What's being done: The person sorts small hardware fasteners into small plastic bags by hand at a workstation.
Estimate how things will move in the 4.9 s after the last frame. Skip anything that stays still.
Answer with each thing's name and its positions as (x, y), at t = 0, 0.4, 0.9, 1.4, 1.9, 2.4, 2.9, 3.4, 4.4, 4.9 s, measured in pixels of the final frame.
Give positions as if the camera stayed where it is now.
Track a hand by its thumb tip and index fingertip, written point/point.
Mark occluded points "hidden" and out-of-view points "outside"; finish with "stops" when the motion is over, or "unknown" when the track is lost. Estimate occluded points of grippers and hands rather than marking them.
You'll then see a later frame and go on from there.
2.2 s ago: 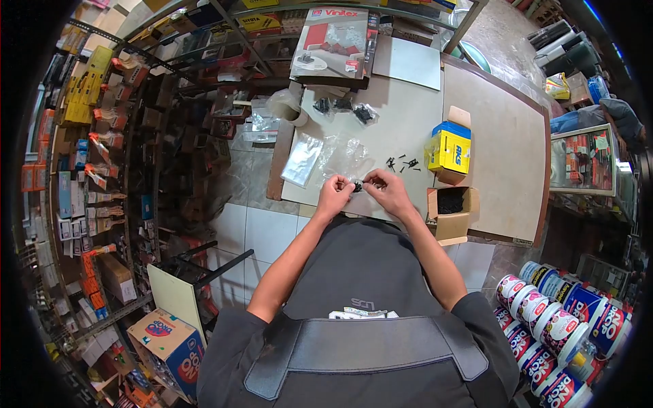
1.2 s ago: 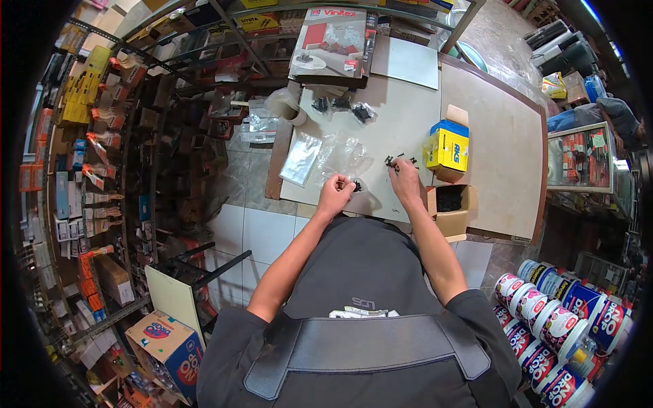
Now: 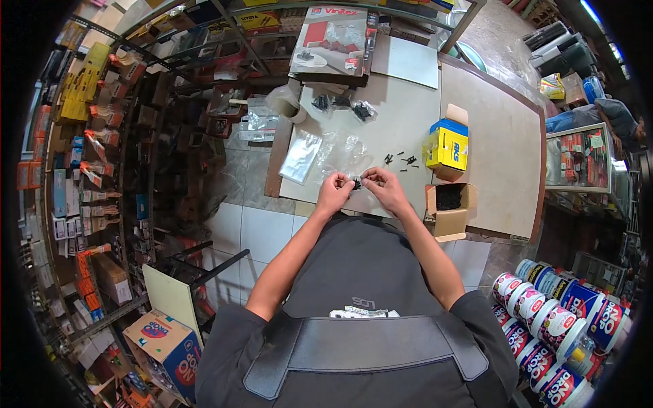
clear plastic bag of black screws: (356, 185) (356, 185) (356, 184) (355, 184) (355, 184) (355, 184) (355, 184) (355, 185) (348, 195) (349, 195)
left hand: (353, 183)/(349, 182) (353, 182)/(349, 182) (351, 181)/(348, 182) (352, 182)/(348, 182) (350, 182)/(347, 182) (351, 182)/(347, 182) (350, 183)/(347, 183) (351, 186)/(347, 185) (342, 199)/(339, 198) (346, 200)/(342, 200)
right hand: (364, 181)/(364, 177) (362, 184)/(361, 178) (396, 177)/(400, 168) (391, 168)/(392, 162) (385, 170)/(388, 167) (361, 184)/(364, 178) (381, 172)/(384, 165) (370, 183)/(371, 177) (387, 159)/(388, 151) (384, 172)/(385, 169)

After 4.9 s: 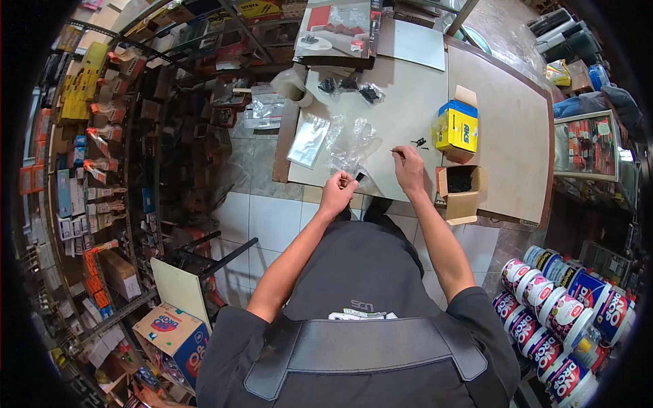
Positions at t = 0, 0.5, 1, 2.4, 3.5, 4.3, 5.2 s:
loose black screws: (419, 143) (419, 143) (419, 143) (393, 164) hidden hidden hidden
right hand: (395, 154)/(395, 151) (368, 177)/(367, 173) (386, 163)/(386, 156) (395, 161)/(397, 157) (415, 145)/(422, 142) (368, 175)/(371, 166) (406, 139)/(405, 133)

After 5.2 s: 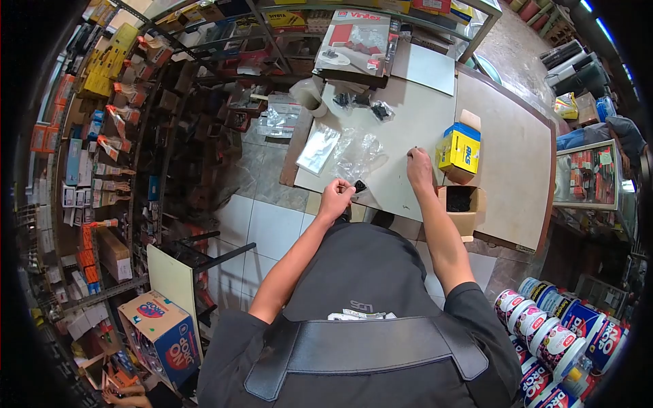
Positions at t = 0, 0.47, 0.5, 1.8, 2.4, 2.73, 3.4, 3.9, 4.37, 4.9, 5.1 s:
clear plastic bag of black screws: (359, 186) hidden hidden (373, 185) (377, 189) (382, 194) (388, 193) (385, 185) stops
right hand: (411, 156)/(410, 151) (415, 155)/(421, 146) (414, 154)/(421, 146) (384, 186)/(379, 179) (390, 182)/(385, 174) (385, 191)/(383, 185) (393, 190)/(394, 178) (388, 189)/(391, 179) (392, 184)/(395, 177) stops

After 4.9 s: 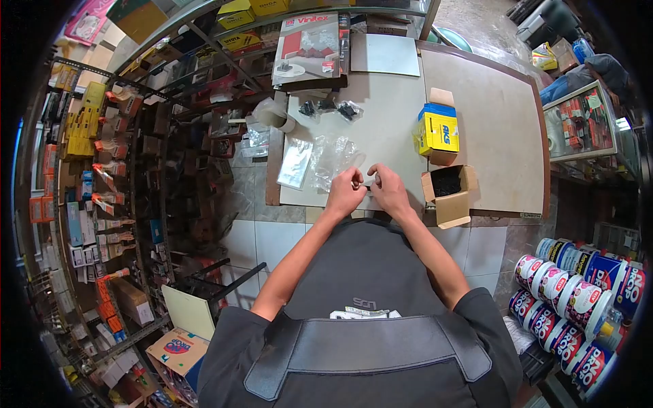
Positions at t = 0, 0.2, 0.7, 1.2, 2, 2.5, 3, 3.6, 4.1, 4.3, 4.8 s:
clear plastic bag of black screws: (366, 187) (365, 188) (365, 184) (361, 177) (359, 194) (351, 202) (349, 211) (343, 208) (340, 207) (340, 207) (343, 199)
left hand: (362, 188)/(358, 181) (358, 189)/(355, 181) (361, 182)/(360, 179) (354, 180)/(350, 169) (360, 178)/(365, 181) (353, 182)/(361, 184) (352, 193)/(359, 195) (340, 191)/(349, 194) (337, 193)/(344, 188) (340, 194)/(345, 189) (340, 186)/(348, 184)
right hand: (375, 183)/(374, 174) (373, 184)/(372, 175) (379, 191)/(370, 169) (365, 180)/(367, 173) (385, 154)/(387, 156) (373, 160)/(374, 161) (384, 160)/(382, 154) (402, 150)/(396, 150) (353, 182)/(351, 175) (362, 175)/(362, 167) (356, 183)/(359, 170)

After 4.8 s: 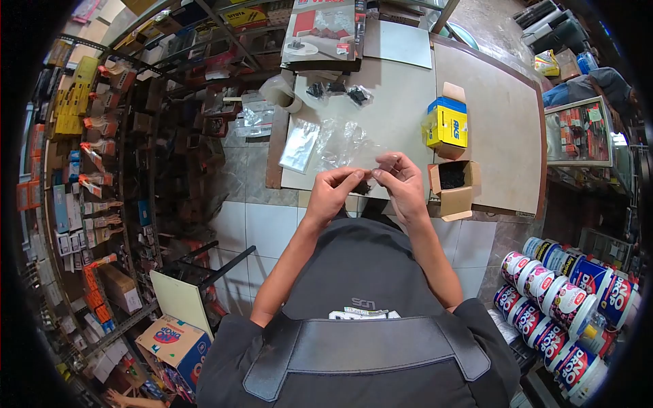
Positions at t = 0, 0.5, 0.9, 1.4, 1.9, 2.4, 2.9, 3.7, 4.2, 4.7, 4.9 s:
clear plastic bag of black screws: (362, 187) (368, 185) (377, 194) (377, 190) (376, 185) (375, 183) (379, 173) (384, 144) (386, 123) (388, 101) (379, 99)
left hand: (360, 174)/(367, 172) (364, 170)/(369, 163) (352, 177)/(368, 178) (356, 177)/(367, 174) (369, 177)/(373, 167) (360, 180)/(374, 175) (369, 186)/(379, 162) (382, 149)/(382, 130) (385, 127)/(384, 115) (365, 100)/(366, 86) (356, 96)/(364, 84)
right hand: (377, 171)/(380, 158) (382, 168)/(383, 157) (393, 169)/(392, 165) (385, 175)/(382, 169) (390, 176)/(388, 164) (397, 187)/(387, 175) (387, 185)/(389, 162) (386, 159)/(385, 150) (401, 119)/(397, 116) (389, 102)/(392, 102) (385, 99)/(390, 98)

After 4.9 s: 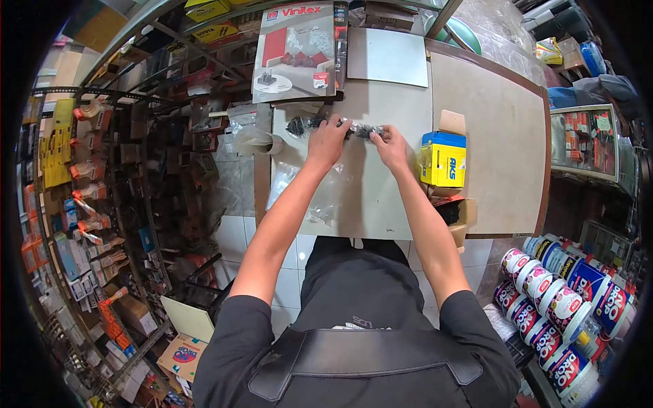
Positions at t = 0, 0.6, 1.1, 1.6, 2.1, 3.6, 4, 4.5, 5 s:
empty clear plastic bag: hidden hidden hidden (336, 188) (334, 203) (323, 253) (331, 253) (345, 244) (356, 246)
left hand: (340, 136)/(348, 122) (356, 139)/(358, 128) (358, 146)/(362, 131) (306, 191)/(297, 178) (315, 221)/(305, 209) (296, 241)/(299, 240) (300, 242)/(305, 241) (308, 240)/(311, 238) (315, 246)/(317, 241)
right hand: (373, 134)/(379, 130) (379, 134)/(385, 124) (375, 147)/(376, 132) (353, 180)/(360, 172) (352, 194)/(352, 193) (353, 240)/(346, 236) (366, 241)/(361, 237) (384, 231)/(373, 231) (390, 238)/(382, 233)

